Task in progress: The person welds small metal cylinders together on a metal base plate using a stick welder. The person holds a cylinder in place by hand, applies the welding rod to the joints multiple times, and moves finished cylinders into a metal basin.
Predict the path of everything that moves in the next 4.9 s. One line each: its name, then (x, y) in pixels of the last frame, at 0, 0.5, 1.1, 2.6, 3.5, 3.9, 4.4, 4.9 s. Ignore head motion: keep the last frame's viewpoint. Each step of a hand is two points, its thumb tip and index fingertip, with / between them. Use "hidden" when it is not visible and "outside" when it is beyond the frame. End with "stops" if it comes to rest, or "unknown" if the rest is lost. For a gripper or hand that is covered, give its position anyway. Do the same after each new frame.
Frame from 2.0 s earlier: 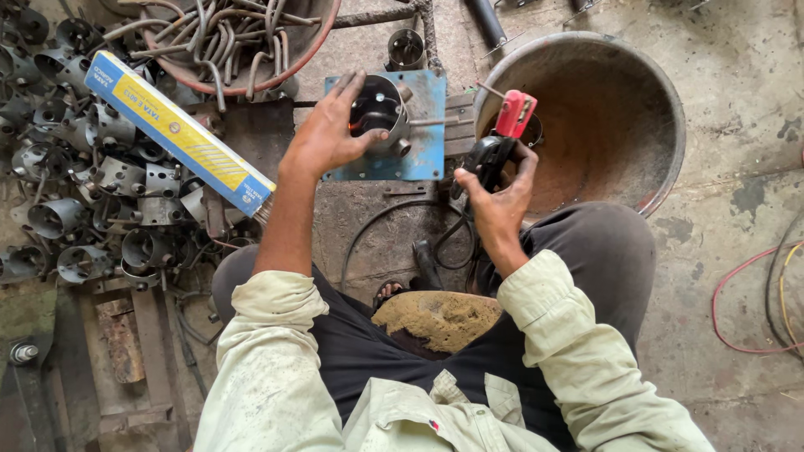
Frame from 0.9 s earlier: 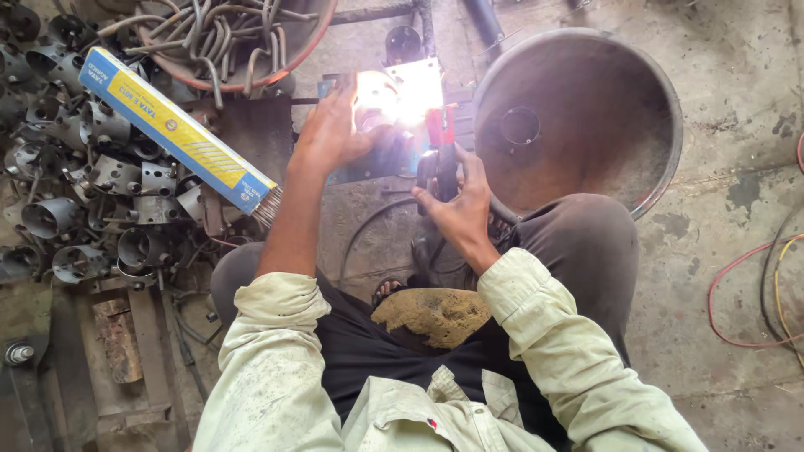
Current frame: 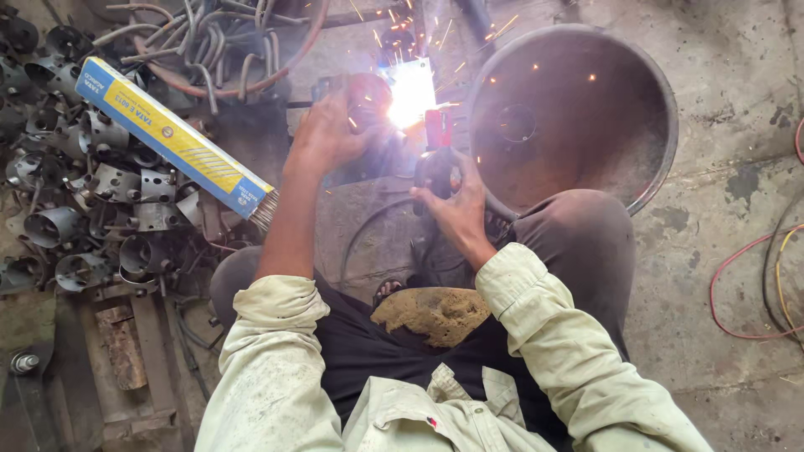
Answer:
red and black electrode holder: (437, 157) (435, 158) (433, 157) (468, 142) (504, 126) (506, 140) stops
perforated metal cylinder: (368, 107) (366, 105) (367, 107) (364, 109) (366, 92) (353, 102) (41, 175) (35, 128)
left hand: (383, 131)/(347, 84) (383, 131)/(343, 78) (382, 134)/(337, 69) (393, 138)/(332, 93) (397, 125)/(329, 74) (368, 109)/(302, 73) (12, 204)/(57, 198) (191, 73)/(149, 60)
right hand: (413, 189)/(441, 147) (412, 190)/(447, 144) (410, 191)/(446, 151) (437, 173)/(476, 140) (475, 155)/(510, 130) (481, 156)/(514, 131) (489, 155)/(514, 132) (493, 154)/(521, 130)

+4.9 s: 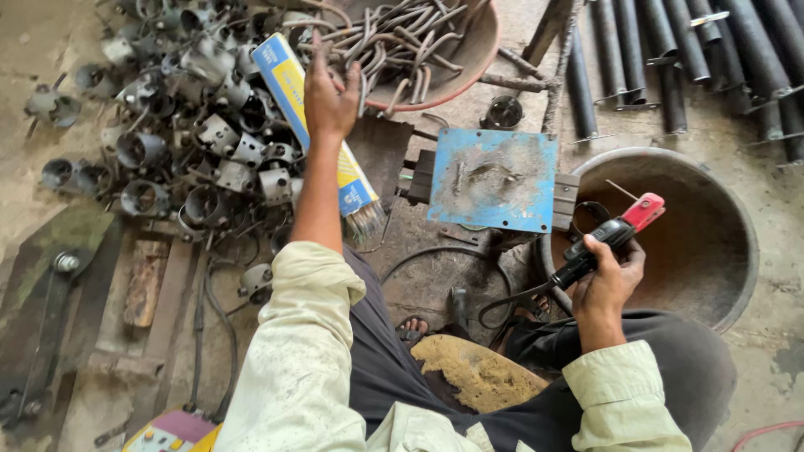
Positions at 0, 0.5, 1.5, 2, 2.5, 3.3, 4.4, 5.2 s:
red and black electrode holder: (612, 234) (615, 242) (634, 245) (639, 241) (799, 314) (773, 313) (721, 271) (664, 258)
perforated metal cylinder: (588, 218) (588, 218) (588, 218) (588, 218) (588, 218) (572, 246) (528, 180) (497, 171)
bent metal rod: hidden hidden (499, 169) (498, 171) (507, 179) (538, 185) stops
left hand: (354, 69)/(323, 45) (340, 72)/(331, 64) (484, 170)/(491, 157) (483, 169)/(490, 157) (501, 184)/(510, 171) (554, 276)/(559, 266) (517, 206)/(520, 153) (524, 204)/(525, 161)
right hand: (592, 238)/(621, 227) (595, 245)/(621, 236) (613, 247)/(640, 238) (618, 245)/(643, 235) outside/(793, 293) (802, 337)/(760, 309) (739, 273)/(704, 267) (678, 259)/(649, 258)

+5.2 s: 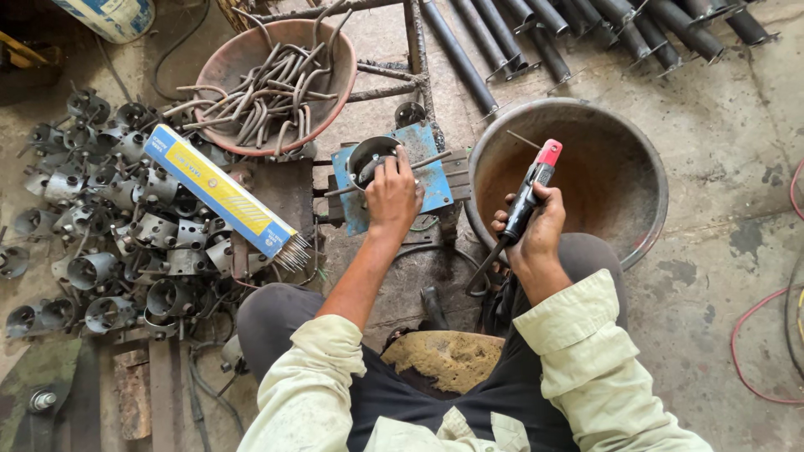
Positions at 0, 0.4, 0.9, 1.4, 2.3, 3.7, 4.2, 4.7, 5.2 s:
red and black electrode holder: (534, 188) (525, 187) (510, 186) (503, 188) (479, 189) (425, 197) stops
bent metal rod: (387, 173) (388, 166) (392, 165) (372, 166) (383, 169) (378, 163) (378, 164) hidden hidden
blue square metal plate: (392, 180) (393, 176) (387, 179) (376, 172) stops
left hand: (414, 186)/(396, 148) (377, 182)/(328, 117) (396, 201)/(354, 133) (328, 138)/(302, 117) (380, 200)/(376, 130) (373, 194)/(372, 125) (377, 196)/(371, 127) (390, 192)/(374, 123) (393, 187)/(376, 123)
right hand: (543, 184)/(524, 192) (535, 185)/(517, 191) (521, 183)/(503, 190) (518, 182)/(493, 190) (459, 203)/(475, 194) (399, 231)/(435, 199) (395, 227)/(428, 199) (394, 225)/(424, 196) (397, 224)/(420, 198)

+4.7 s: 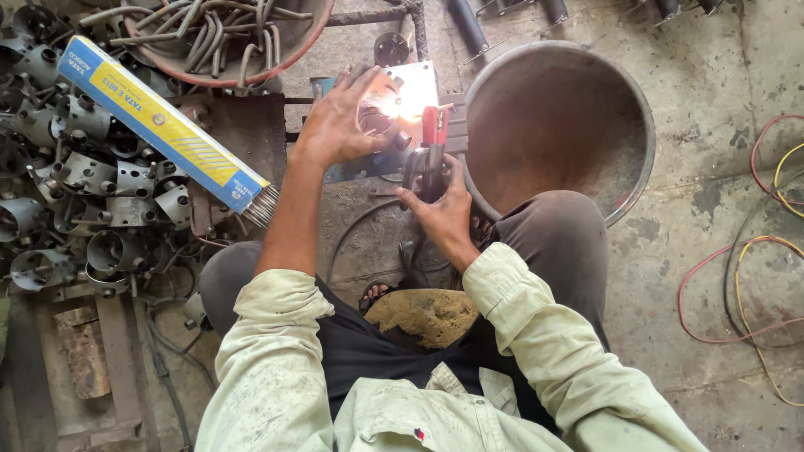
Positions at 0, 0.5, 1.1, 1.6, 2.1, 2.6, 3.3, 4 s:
red and black electrode holder: (430, 154) (434, 151) (430, 151) (430, 153) (453, 143) (459, 144) (452, 145) (425, 142)
bent metal rod: hidden hidden hidden hidden (389, 113) (375, 103) (371, 113) (366, 109)
left hand: (394, 150)/(376, 64) (399, 145)/(380, 64) (398, 134)/(371, 65) (387, 139)/(371, 61) (380, 143)/(376, 61) (384, 121)/(337, 74) (376, 137)/(340, 56) (378, 137)/(338, 56)
right hand: (400, 190)/(434, 156) (404, 188)/(429, 158) (402, 188)/(427, 155) (399, 187)/(423, 158) (417, 177)/(452, 148) (425, 174)/(457, 147) (420, 181)/(466, 144) (394, 179)/(441, 132)

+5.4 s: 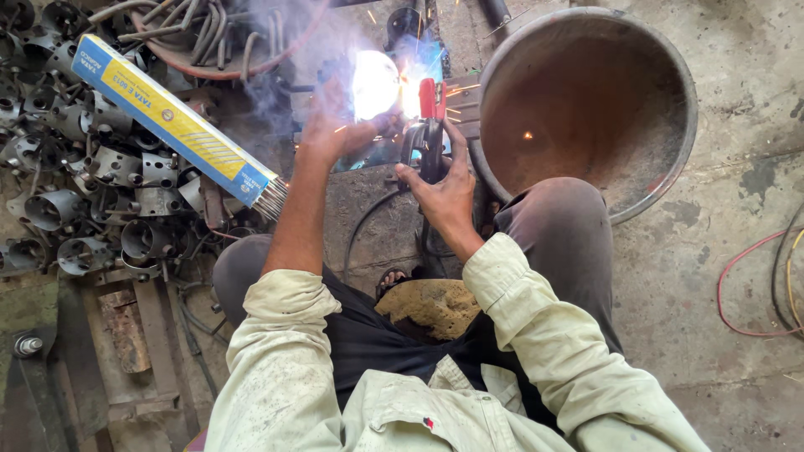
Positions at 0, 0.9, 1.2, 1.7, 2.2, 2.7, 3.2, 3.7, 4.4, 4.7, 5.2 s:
red and black electrode holder: (430, 132) (435, 129) (433, 131) (434, 127) (431, 127) (433, 127) (447, 124) (455, 121) (470, 118) (497, 118) (512, 128)
perforated metal cylinder: (373, 88) (373, 84) (378, 86) (378, 86) (378, 86) (377, 87) (374, 86) (377, 91) (371, 89) (360, 62) (322, 75)
bent metal rod: hidden hidden hidden (379, 95) hidden hidden hidden (378, 96) (376, 87) (369, 62) (338, 73)
left hand: (394, 122)/(335, 69) (378, 120)/(344, 53) (396, 125)/(340, 38) (393, 125)/(342, 41) (396, 121)/(345, 33) (395, 118)/(342, 35) (394, 126)/(341, 39) (394, 127)/(337, 32) (390, 119)/(332, 55) (383, 113)/(316, 26) (359, 119)/(263, 47)
right hand: (400, 169)/(446, 119) (403, 167)/(453, 128) (400, 164)/(451, 122) (400, 166)/(452, 121) (401, 165)/(448, 118) (399, 164)/(450, 115) (413, 154)/(473, 116) (424, 155)/(477, 114) (441, 150)/(494, 118) (466, 144)/(516, 119) (493, 146)/(529, 128)

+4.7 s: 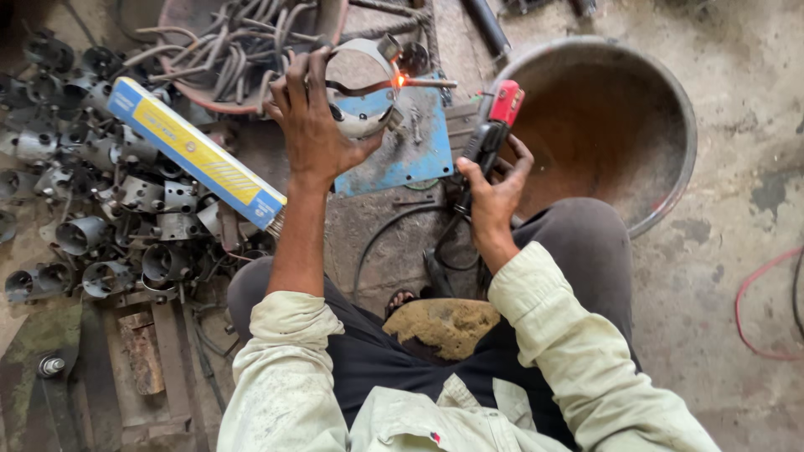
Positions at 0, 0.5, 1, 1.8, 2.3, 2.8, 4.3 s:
red and black electrode holder: (490, 136) (505, 145) (509, 147) (522, 150) (542, 155) (543, 144) (532, 197)
perforated metal cylinder: (359, 88) (323, 101) (113, 165) (22, 217) hidden hidden hidden
bent metal rod: (368, 88) (338, 99) hidden hidden hidden hidden hidden
left hand: (382, 134)/(318, 57) (358, 140)/(270, 78) (121, 174)/(103, 182) (63, 235)/(78, 201) (281, 127)/(269, 110) (276, 122)/(265, 107) (276, 119)/(255, 90)
right hand: (461, 161)/(510, 136) (488, 162)/(523, 145) (503, 153)/(515, 138) (527, 144)/(526, 145) (541, 152)/(537, 151) (566, 147)/(543, 145) (678, 47)/(718, 48)

